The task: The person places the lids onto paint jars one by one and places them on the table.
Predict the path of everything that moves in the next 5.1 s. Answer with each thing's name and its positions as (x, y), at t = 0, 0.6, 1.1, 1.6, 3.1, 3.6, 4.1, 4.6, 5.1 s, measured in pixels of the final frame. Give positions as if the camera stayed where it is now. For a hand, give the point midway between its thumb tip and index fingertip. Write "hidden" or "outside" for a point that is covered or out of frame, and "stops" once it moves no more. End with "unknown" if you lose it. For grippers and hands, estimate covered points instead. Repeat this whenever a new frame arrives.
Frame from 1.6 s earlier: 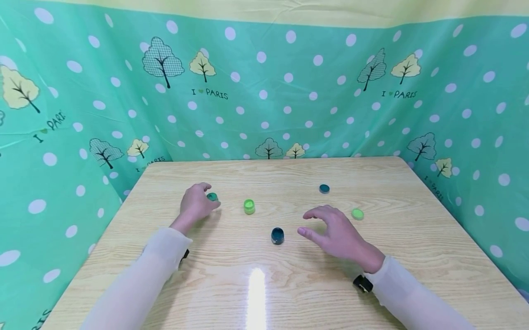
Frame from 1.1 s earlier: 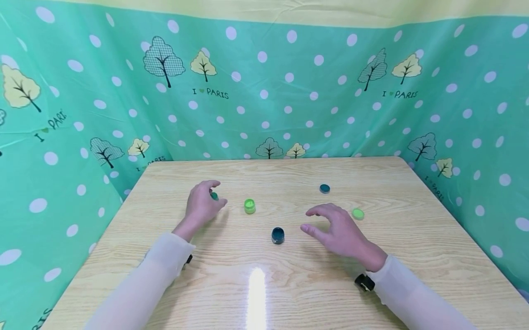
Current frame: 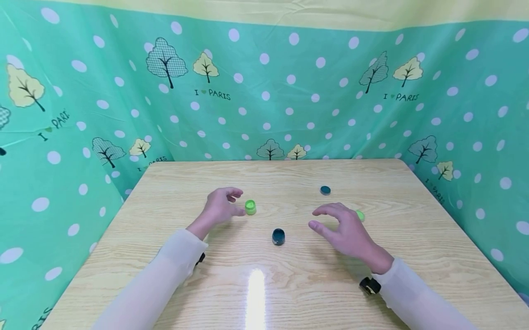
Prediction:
light green paint jar: (250, 207) (250, 207) (250, 207) (250, 207) (250, 207) (250, 212) (250, 214) (254, 218) (256, 221)
left hand: (240, 203) (246, 209) (249, 210) (249, 210) (248, 212) (248, 216) (249, 219) (252, 223) (255, 227)
right hand: (309, 221) (311, 221) (310, 221) (310, 221) (317, 215) (323, 213) (332, 210) (346, 205) (354, 207)

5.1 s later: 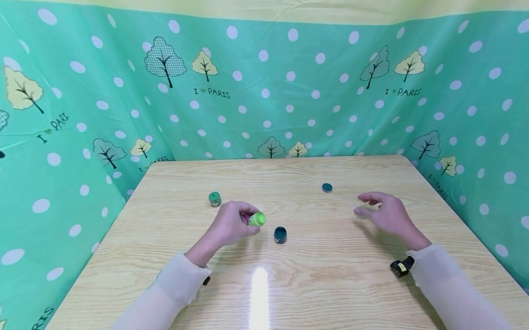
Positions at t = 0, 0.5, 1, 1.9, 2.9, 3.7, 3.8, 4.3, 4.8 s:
light green paint jar: (257, 220) (261, 222) (261, 224) (264, 231) (268, 234) (272, 234) stops
light green jar lid: (361, 211) (360, 211) (360, 212) (352, 210) (333, 210) (318, 213) (316, 214) (310, 216) (304, 220)
left hand: (256, 226) (259, 229) (260, 231) (262, 237) (267, 240) (271, 240) stops
right hand: (356, 205) (358, 210) (357, 214) (349, 210) (329, 211) (314, 216) (313, 217) (306, 219) (299, 222)

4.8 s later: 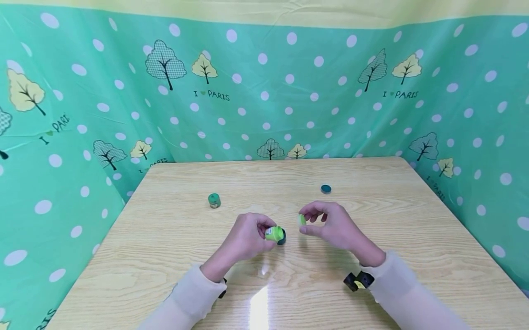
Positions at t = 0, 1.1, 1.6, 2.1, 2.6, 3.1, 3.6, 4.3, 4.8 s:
light green jar lid: (303, 220) (291, 228) (287, 230) stops
right hand: (298, 223) (286, 232) (284, 235) (282, 236) (282, 236) (281, 237) (281, 236) (284, 237) (288, 236)

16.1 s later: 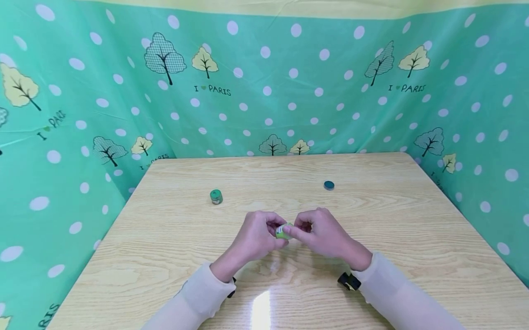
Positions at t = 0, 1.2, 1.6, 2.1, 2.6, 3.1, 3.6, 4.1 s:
light green paint jar: (282, 233) (283, 232) (283, 233) (283, 233) (281, 226) (276, 219) (265, 210) (248, 201)
light green jar lid: (289, 227) (290, 230) (290, 231) (290, 231) (286, 224) (280, 216) (268, 207) (250, 197)
left hand: (284, 237) (285, 239) (285, 239) (286, 239) (282, 231) (277, 224) (265, 213) (248, 202)
right hand: (288, 237) (287, 236) (287, 238) (287, 237) (289, 228) (291, 227) (293, 227) (295, 227)

